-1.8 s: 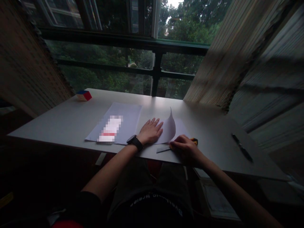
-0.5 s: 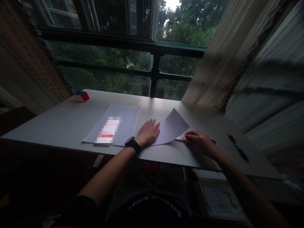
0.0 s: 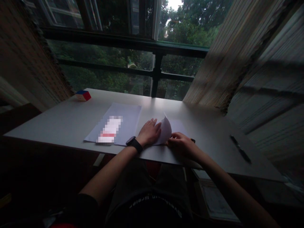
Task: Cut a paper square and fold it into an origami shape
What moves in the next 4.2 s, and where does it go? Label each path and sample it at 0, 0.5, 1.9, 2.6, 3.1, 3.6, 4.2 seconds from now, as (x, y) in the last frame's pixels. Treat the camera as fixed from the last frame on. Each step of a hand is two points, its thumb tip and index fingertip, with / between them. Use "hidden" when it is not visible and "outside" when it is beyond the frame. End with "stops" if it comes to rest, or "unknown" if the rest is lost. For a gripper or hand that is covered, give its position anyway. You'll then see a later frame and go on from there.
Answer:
yellow utility knife: (179, 142) (176, 143) hidden (206, 137) (208, 138) stops
white half sheet of paper: (163, 132) (162, 133) (167, 132) (169, 132) (169, 132) (172, 116) (134, 105)
left hand: (161, 130)/(161, 124) (160, 130)/(161, 124) (160, 130)/(161, 123) (165, 133)/(164, 126) (172, 147)/(166, 130) (163, 147)/(158, 129) (115, 131)/(108, 120)
right hand: (171, 144)/(166, 142) (167, 146)/(163, 144) (195, 142)/(192, 140) (191, 130)/(189, 125) (180, 127)/(182, 120) (187, 108)/(188, 109) (139, 94)/(141, 95)

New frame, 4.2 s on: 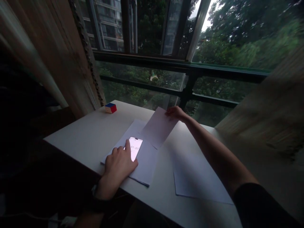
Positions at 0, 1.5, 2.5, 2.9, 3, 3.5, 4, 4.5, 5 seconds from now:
white half sheet of paper: (159, 127) (147, 151) stops
white half sheet of paper: (199, 179) (200, 174) (191, 170) (198, 151) (193, 153) (195, 168) (201, 168) (204, 189) (201, 168)
left hand: (134, 158)/(129, 142) (140, 151)/(134, 140) (179, 143)/(177, 139) (185, 146)/(181, 144) (187, 149)/(181, 151) (182, 144)/(177, 145) (183, 145)/(179, 147) (188, 156)/(185, 157) (184, 148)/(180, 149)
right hand: (165, 115)/(167, 115) (194, 163)/(186, 146) (203, 174)/(203, 161) (216, 156)/(211, 152) (212, 158)/(206, 153) (212, 170)/(205, 163) (217, 163)/(212, 163) (211, 161)/(205, 159) (216, 170)/(209, 165)

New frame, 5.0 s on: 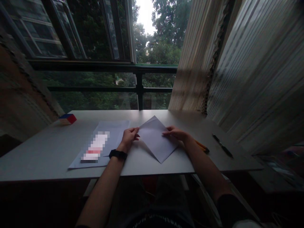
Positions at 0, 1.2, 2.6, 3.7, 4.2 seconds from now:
white half sheet of paper: (158, 139) (153, 138) (151, 142) (154, 143) (153, 145)
left hand: (141, 128)/(141, 131) (137, 124)/(139, 130) (148, 133)/(147, 128) (149, 135)/(150, 129) (148, 134)/(148, 128)
right hand: (163, 135)/(161, 134) (162, 133)/(157, 130) (149, 133)/(153, 127) (152, 124)/(155, 119) (148, 126)/(152, 120)

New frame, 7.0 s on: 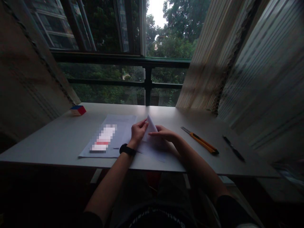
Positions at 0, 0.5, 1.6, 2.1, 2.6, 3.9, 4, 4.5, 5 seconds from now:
white half sheet of paper: (152, 141) (152, 143) (151, 146) (151, 146) (150, 146) (156, 146) (158, 147) (163, 150) (162, 147)
left hand: (149, 124)/(147, 119) (150, 124)/(149, 122) (154, 128)/(154, 124) (155, 128)/(154, 124) (155, 128)/(154, 124) (156, 128)/(156, 128) (156, 129)/(157, 130) (158, 133)/(156, 137) (157, 129)/(156, 134)
right hand: (150, 134)/(148, 131) (151, 124)/(151, 126) (154, 121)/(155, 125) (156, 123)/(155, 124) (156, 121)/(156, 124) (157, 120)/(156, 122) (157, 121)/(155, 123) (153, 126)/(152, 129) (154, 125)/(154, 127)

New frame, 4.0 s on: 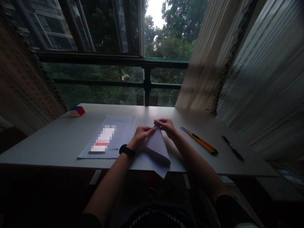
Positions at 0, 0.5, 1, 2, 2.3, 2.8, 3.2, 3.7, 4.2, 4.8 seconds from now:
left hand: (155, 129)/(156, 131) (158, 133)/(156, 137) (156, 129)/(155, 134) (157, 130)/(156, 134) (156, 130)/(156, 134) (156, 130)/(156, 134) (156, 131)/(156, 134) (157, 131)/(156, 135) (155, 129)/(155, 133) (153, 127)/(153, 129)
right hand: (156, 121)/(154, 123) (152, 126)/(151, 129) (154, 125)/(153, 127) (153, 124)/(153, 125) (153, 124)/(153, 125) (153, 124)/(153, 125) (153, 124)/(153, 125) (153, 124)/(154, 124) (153, 125)/(154, 128) (153, 126)/(155, 129)

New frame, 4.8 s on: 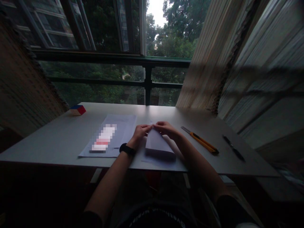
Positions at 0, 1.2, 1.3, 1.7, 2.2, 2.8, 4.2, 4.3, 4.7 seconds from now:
white half sheet of paper: (158, 145) (155, 138) (155, 138) (154, 139) stops
right hand: (154, 126)/(156, 129) (160, 118)/(159, 123) (160, 118)/(159, 123) (159, 118)/(159, 122) (161, 119)/(163, 121) (162, 119)/(164, 121) (163, 119)/(164, 122) (163, 118)/(163, 122) (159, 118)/(161, 122)

